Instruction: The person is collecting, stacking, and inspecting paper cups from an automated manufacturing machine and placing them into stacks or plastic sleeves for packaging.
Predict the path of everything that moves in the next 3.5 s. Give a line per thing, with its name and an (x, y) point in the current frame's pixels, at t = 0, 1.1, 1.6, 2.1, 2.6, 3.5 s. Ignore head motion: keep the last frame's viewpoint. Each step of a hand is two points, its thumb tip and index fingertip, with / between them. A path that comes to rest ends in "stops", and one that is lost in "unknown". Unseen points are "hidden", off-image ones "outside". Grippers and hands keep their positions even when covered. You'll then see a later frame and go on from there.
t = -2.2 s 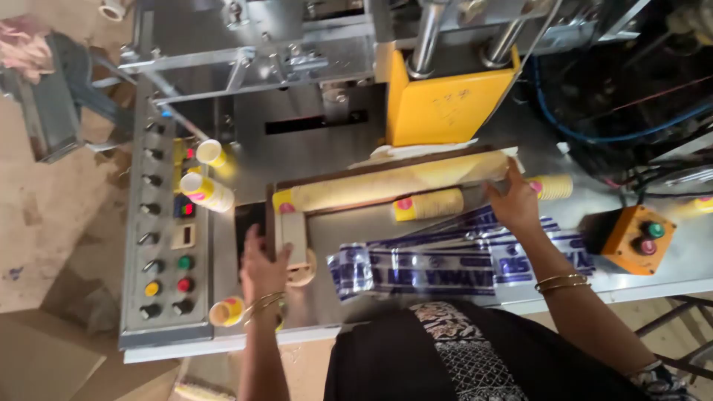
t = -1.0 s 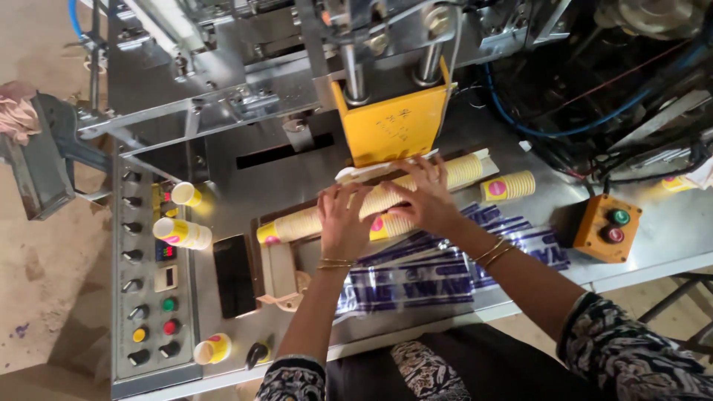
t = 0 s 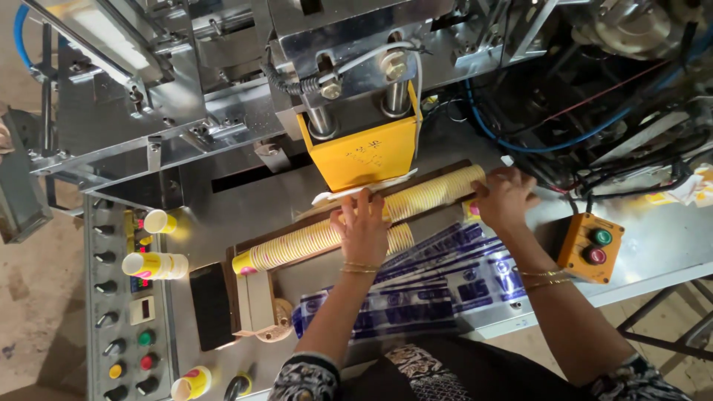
medium stack of yellow paper cups: (435, 193) (394, 270) stops
left hand: (392, 222)/(381, 195) (370, 230)/(359, 208) (370, 236)/(357, 210) (358, 316)/(356, 306) (364, 334)/(364, 332) (371, 321)/(350, 322)
right hand: (474, 184)/(490, 177) (364, 225)/(368, 221) (408, 210)/(408, 204) (444, 319)/(441, 302) (443, 328)/(438, 304) (421, 326)/(419, 298)

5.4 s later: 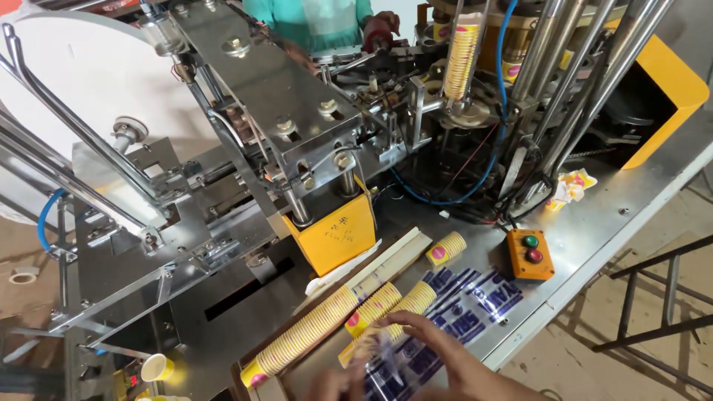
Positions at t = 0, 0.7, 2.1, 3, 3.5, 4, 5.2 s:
clear plastic sleeve with blue print: (388, 362) (410, 360) (468, 326) (432, 332) (419, 326) (429, 320) (425, 348)
right hand: (404, 385)/(388, 330) (477, 296)/(467, 287) (481, 306)/(472, 294) (473, 288)/(463, 280) (483, 264)/(478, 263) (495, 243)/(488, 238) (433, 330)/(428, 320)

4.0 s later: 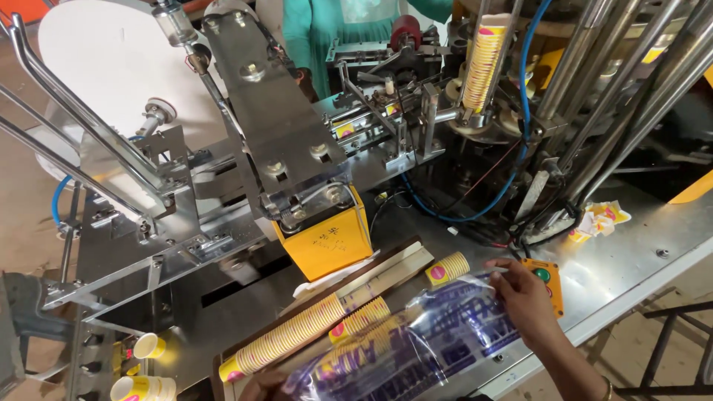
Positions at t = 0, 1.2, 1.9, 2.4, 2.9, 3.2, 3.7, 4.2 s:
clear plastic sleeve with blue print: (407, 345) (395, 377) (404, 373) (394, 382) (396, 381) (410, 395) outside (454, 362)
left hand: (293, 390)/(293, 383) (379, 370)/(372, 358) (388, 355)/(383, 348) (368, 339)/(362, 350) (374, 364)/(368, 333) (392, 375)/(389, 350) (402, 376)/(395, 384) outside/(436, 377)
right hand: (493, 275)/(486, 267) (398, 365)/(396, 352) (402, 355)/(399, 339) (412, 371)/(413, 372) (406, 364)/(387, 334) (410, 372)/(403, 358) (424, 382)/(421, 380) (468, 318)/(462, 318)

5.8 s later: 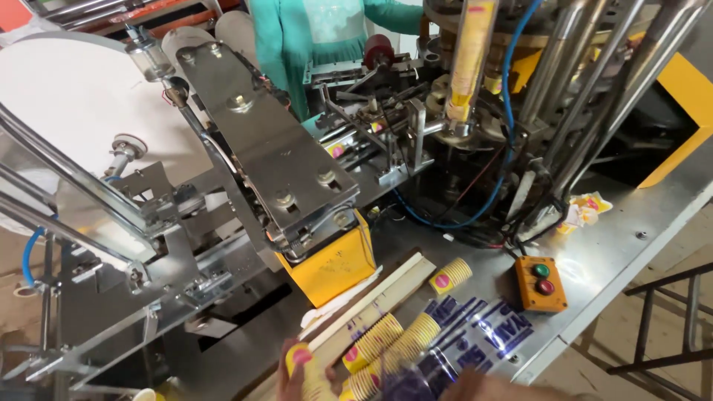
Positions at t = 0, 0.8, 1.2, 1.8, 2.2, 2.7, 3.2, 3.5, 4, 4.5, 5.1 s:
long stack of yellow paper cups: (311, 375) outside outside (554, 387) outside outside outside outside outside outside outside
clear plastic sleeve with blue print: (421, 379) (455, 260) (453, 284) (475, 322) outside outside outside outside outside outside outside
left hand: (305, 360)/(301, 341) (443, 327)/(424, 286) (453, 328)/(430, 288) outside outside outside outside outside outside outside outside
right hand: outside (450, 260)/(455, 252) (466, 291)/(468, 280) outside outside outside outside outside outside outside outside

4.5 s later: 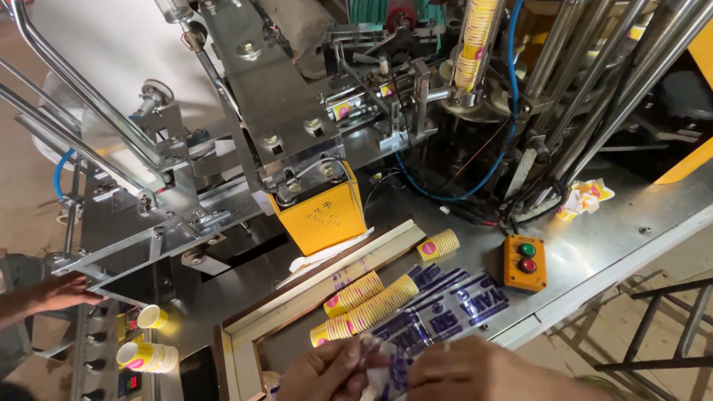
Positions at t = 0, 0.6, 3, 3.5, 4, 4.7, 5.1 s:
long stack of yellow paper cups: (379, 379) (407, 364) (330, 389) outside hidden hidden hidden
medium stack of yellow paper cups: (368, 313) (368, 313) (368, 313) (368, 313) (368, 313) (302, 305) (293, 305)
clear plastic sleeve with blue print: (384, 370) (411, 358) outside outside hidden hidden hidden
left hand: (359, 346)/(379, 358) (403, 367)/(387, 355) outside/(306, 376) outside unknown
right hand: outside/(422, 396) (397, 379)/(391, 350) (435, 395)/(419, 374) outside (400, 298)/(405, 281) (347, 290)/(351, 287) (370, 264)/(379, 247)

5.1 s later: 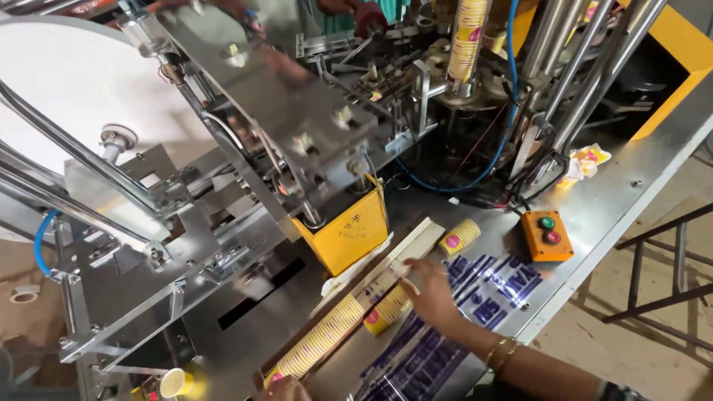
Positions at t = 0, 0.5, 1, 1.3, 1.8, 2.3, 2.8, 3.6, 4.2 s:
medium stack of yellow paper cups: (332, 347) (318, 350) (345, 307) (342, 316) (335, 338) (324, 345) (324, 345) (331, 326) (336, 307)
short stack of yellow paper cups: (388, 310) (411, 297) (393, 271) (395, 272) (389, 282) (371, 296) (371, 296) (377, 269) (410, 242)
right hand: (401, 283)/(406, 264) (427, 291)/(423, 291) (404, 276)/(411, 278) (405, 274)/(409, 273) (399, 286)/(400, 269) outside/(359, 384) outside/(333, 384) (388, 289)/(369, 268) (418, 273)/(408, 250)

